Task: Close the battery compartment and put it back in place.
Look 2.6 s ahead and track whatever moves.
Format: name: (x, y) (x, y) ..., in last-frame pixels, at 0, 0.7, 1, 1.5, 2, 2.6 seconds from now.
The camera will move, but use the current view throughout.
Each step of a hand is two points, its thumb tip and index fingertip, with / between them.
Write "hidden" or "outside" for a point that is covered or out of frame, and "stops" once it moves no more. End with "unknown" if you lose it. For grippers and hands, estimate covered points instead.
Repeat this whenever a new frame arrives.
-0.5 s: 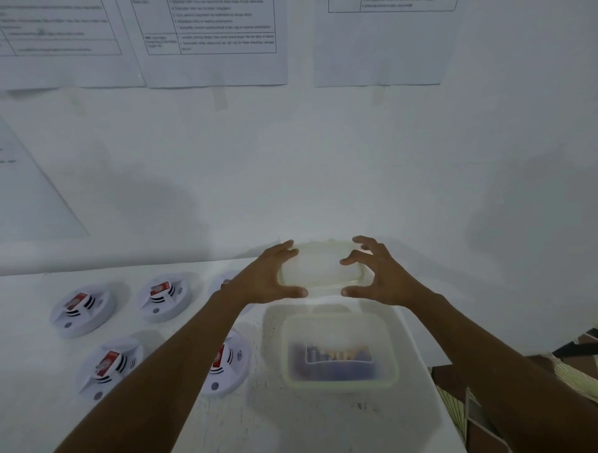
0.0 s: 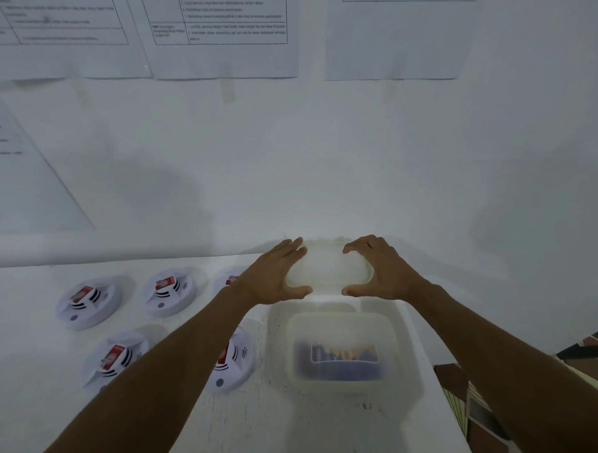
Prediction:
translucent plastic container lid: (328, 264) (329, 260) (327, 262) (328, 259) (336, 270) (342, 351)
left hand: (311, 288)/(304, 245) (331, 297)/(314, 250) (331, 294)/(315, 253) (315, 273)/(302, 262) (305, 269)/(296, 252) (311, 349)/(298, 316)
right hand: (342, 291)/(343, 252) (346, 297)/(349, 267) (339, 286)/(347, 260) (345, 276)/(351, 252) (372, 265)/(373, 254) (380, 346)/(378, 330)

